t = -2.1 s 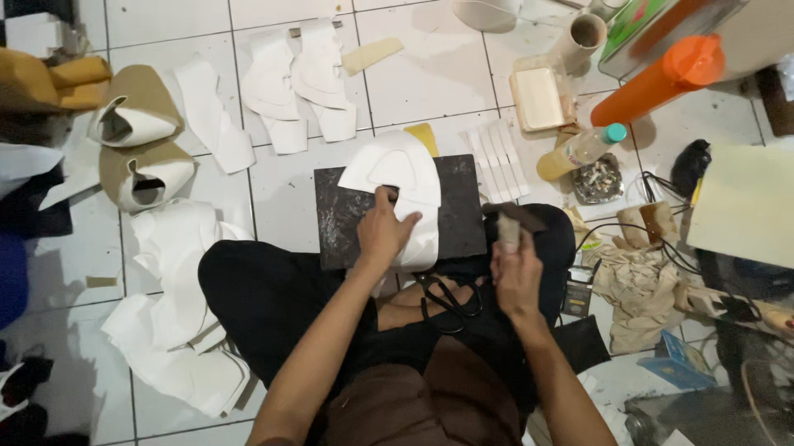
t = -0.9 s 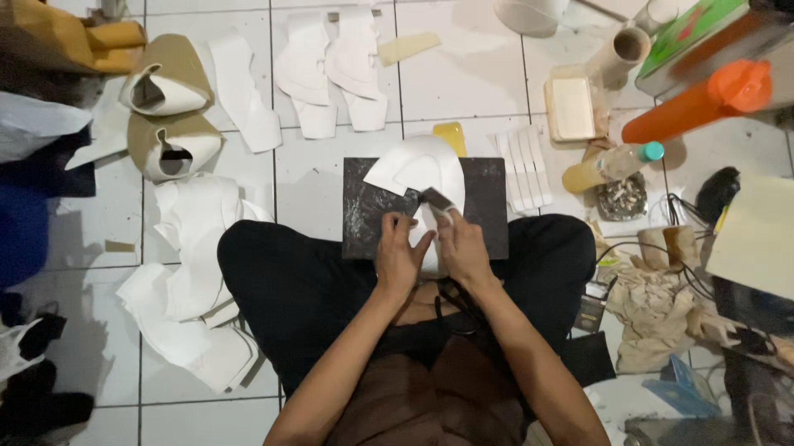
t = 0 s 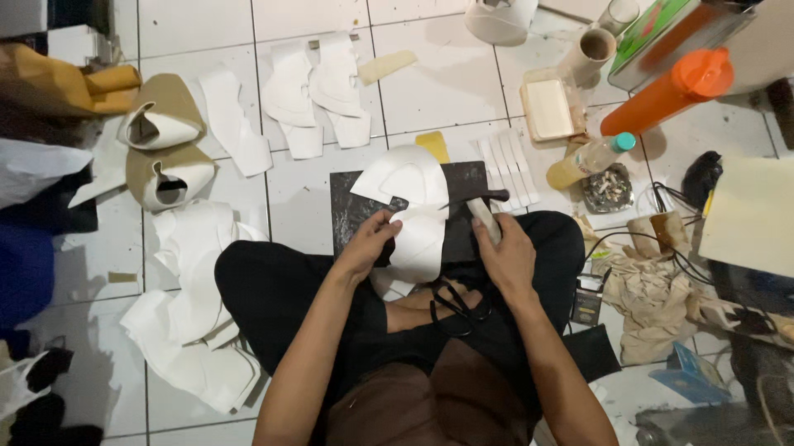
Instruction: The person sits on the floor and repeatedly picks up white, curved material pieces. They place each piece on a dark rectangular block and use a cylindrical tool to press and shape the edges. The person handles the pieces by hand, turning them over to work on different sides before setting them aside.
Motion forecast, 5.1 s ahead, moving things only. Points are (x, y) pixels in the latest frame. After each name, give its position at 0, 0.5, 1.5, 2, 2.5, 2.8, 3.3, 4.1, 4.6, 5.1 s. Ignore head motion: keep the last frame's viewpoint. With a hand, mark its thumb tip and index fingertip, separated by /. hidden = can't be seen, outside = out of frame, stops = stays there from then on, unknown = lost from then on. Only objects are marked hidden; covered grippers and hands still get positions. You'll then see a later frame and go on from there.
hammer with pale wrapped handle: (481, 214) (488, 234) (461, 252) stops
white joined shoe upper: (411, 204) (409, 219) (404, 220) (448, 251) (469, 265) (473, 268) (471, 273) (476, 272) (472, 276) (455, 350)
left hand: (395, 223)/(397, 225) (403, 209)/(404, 198) (417, 305)/(386, 218) (424, 322)/(431, 249) (429, 329)/(435, 307) (427, 328)/(432, 311) (433, 319)/(440, 306) (416, 345)/(423, 315) (438, 321)/(440, 313) (383, 270)/(350, 306)
right hand: (477, 223)/(488, 220) (483, 241)/(497, 237) (467, 266)/(467, 259) (461, 291)/(472, 277) (465, 299)/(480, 266) (471, 303)/(488, 262) (478, 297)/(489, 260) (485, 295)/(498, 257) (476, 312)/(491, 268) (476, 355)/(463, 323)

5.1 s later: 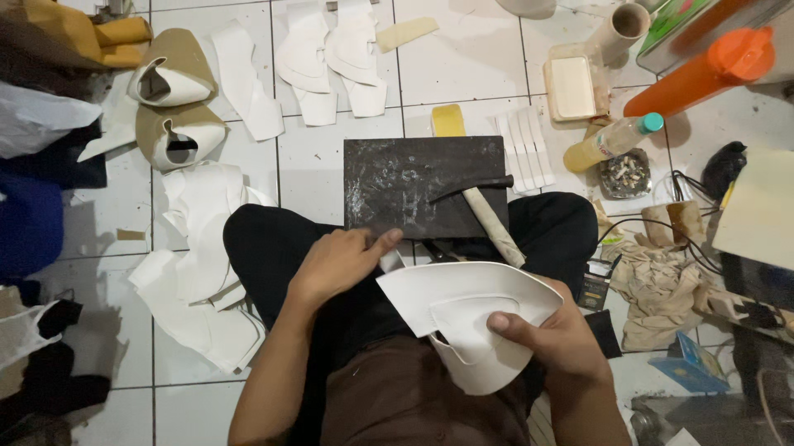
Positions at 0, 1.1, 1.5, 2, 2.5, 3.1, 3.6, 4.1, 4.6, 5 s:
white joined shoe upper: (469, 316) (429, 295) (460, 288) (470, 257) (459, 259) (463, 264) (463, 263) (459, 262) (456, 262) (455, 271)
left hand: (399, 234)/(363, 269) (358, 228)/(405, 213) (435, 258)/(443, 239) (421, 249)/(425, 197) (435, 241)/(440, 210) (440, 269)/(455, 234) (449, 285)/(456, 232) (435, 283)/(455, 235) (450, 286)/(446, 231) (451, 287)/(447, 235)
right hand: (493, 319)/(479, 289) (483, 340)/(454, 299) (487, 285)/(480, 255) (495, 271)/(491, 258) (487, 291)/(511, 282) (487, 302)/(497, 284) (486, 302)/(495, 280) (500, 290)/(506, 291) (492, 296)/(505, 302) (490, 296)/(502, 284)

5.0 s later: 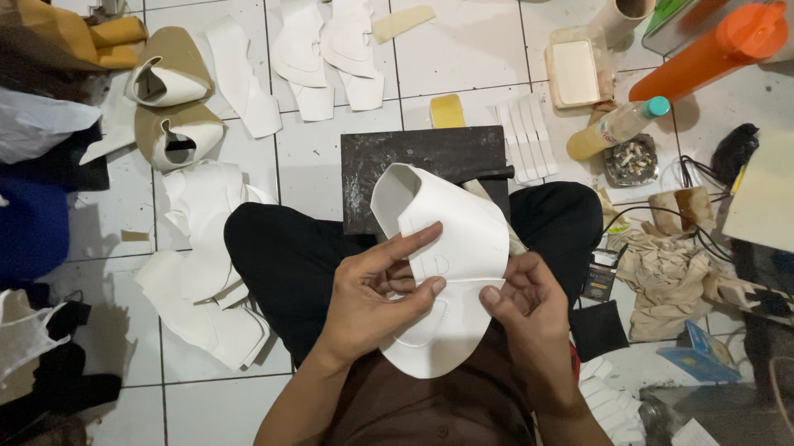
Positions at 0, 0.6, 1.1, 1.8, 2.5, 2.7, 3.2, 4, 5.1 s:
hammer with pale wrapped handle: (479, 190) (479, 190) (479, 190) (479, 190) (479, 190) (480, 194) (505, 199) (587, 194) (510, 140)
white joined shoe upper: (449, 265) (444, 264) (451, 260) (453, 251) (379, 163) (389, 92) (415, 119) (477, 132) (461, 143)
left hand: (444, 282)/(439, 230) (431, 277)/(424, 213) (438, 271)/(435, 260) (436, 256)/(426, 246) (403, 177)/(390, 148) (408, 113)/(390, 73) (424, 137)/(407, 129) (471, 143)/(454, 144) (461, 168)/(428, 153)
right hand: (486, 289)/(499, 277) (485, 274)/(484, 269) (465, 268)/(474, 250) (450, 267)/(457, 255) (460, 239)/(469, 222) (472, 247)/(493, 219) (505, 229)/(519, 216) (556, 223)/(565, 220) (517, 149)/(515, 177)

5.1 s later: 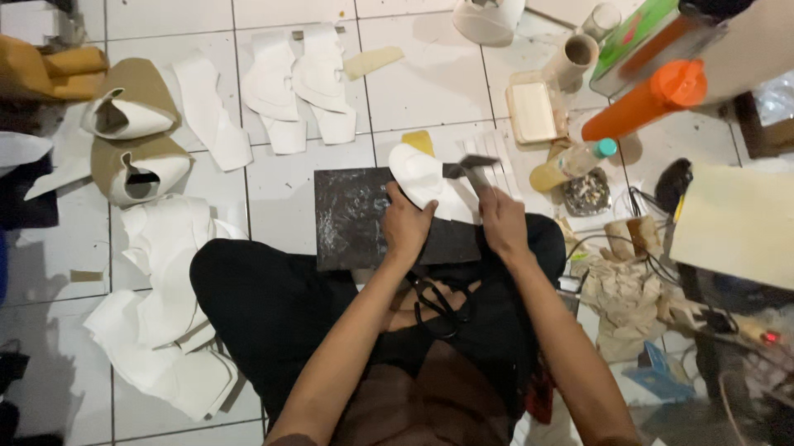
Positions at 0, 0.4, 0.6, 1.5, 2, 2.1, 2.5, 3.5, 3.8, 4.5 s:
hammer with pale wrapped handle: (478, 181) (470, 202) (471, 218) (435, 246) (429, 242) stops
white joined shoe upper: (432, 183) (430, 182) (433, 181) (440, 85) (409, 249) (411, 255) (383, 243) (490, 2) (484, 5) (484, 5)
left hand: (432, 204)/(400, 189) (430, 203)/(399, 190) (431, 203)/(400, 190) (418, 97)/(416, 89) (363, 221)/(371, 201) (351, 241)/(372, 233) (352, 238)/(384, 222) (272, 287)/(284, 279) (317, 238)/(322, 232) (347, 202)/(347, 198)
right hand: (485, 187)/(483, 212) (478, 212)/(478, 232) (480, 226)/(479, 247) (436, 262)/(451, 254) (456, 226)/(434, 216) (456, 215)/(447, 204) (408, 282)/(428, 238) (485, 12)/outside (448, 171)/(447, 160) (433, 227)/(436, 210)

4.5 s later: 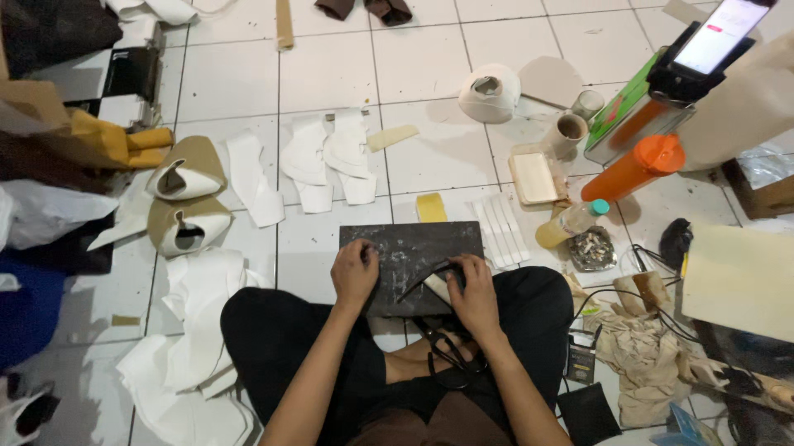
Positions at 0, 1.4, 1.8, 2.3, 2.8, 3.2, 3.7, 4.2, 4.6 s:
white U-shaped shoe toe piece: (347, 150) (347, 150) (347, 150) (347, 150) (347, 150) (343, 145) (356, 97) (415, 282) (404, 295)
long white shoe side piece: (359, 188) (359, 188) (359, 188) (359, 188) (359, 188) (350, 164) (350, 108) (419, 331) (428, 353)
left hand: (371, 253)/(371, 249) (239, 290)/(193, 279) (231, 289)/(174, 295) (286, 216)/(278, 208) (380, 193)/(357, 156) (363, 188)/(362, 168) (338, 125)/(346, 122) (395, 323)/(380, 305) (424, 339)/(426, 316)
right hand: (449, 276)/(451, 261) (441, 284)/(448, 275) (442, 285)/(448, 275) (444, 284)/(450, 273) (436, 297)/(450, 278) (436, 296)/(449, 280) (456, 273)/(465, 256) (427, 284)/(436, 277) (412, 307)/(440, 287)

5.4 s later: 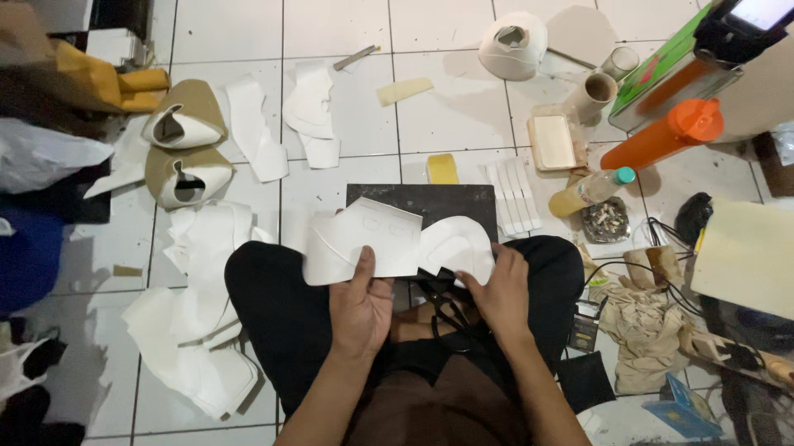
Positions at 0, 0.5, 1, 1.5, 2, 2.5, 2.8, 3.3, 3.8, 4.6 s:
white U-shaped shoe toe piece: (457, 248) (515, 220) (461, 223) (514, 248) (515, 260) (515, 261) (518, 263) (520, 263) (513, 263) (520, 261)
long white shoe side piece: (365, 243) (366, 246) (401, 269) (445, 303) (434, 321) (434, 327) (438, 328) (446, 327) stops
left hand: (364, 248)/(352, 222) (377, 249)/(374, 237) (464, 326)/(460, 285) (439, 290)/(426, 294) (445, 304)/(451, 292) (439, 296)/(451, 309) (444, 299)/(458, 308) (445, 294)/(450, 312) (446, 293)/(436, 321) (449, 296)/(461, 307)
right hand: (460, 275)/(493, 247) (510, 235)/(503, 240) (455, 255)/(454, 236) (507, 286)/(519, 243) (480, 300)/(489, 283) (480, 309)/(494, 290) (481, 309)/(495, 291) (485, 307)/(501, 286) (479, 306)/(491, 294) (480, 306)/(493, 288)

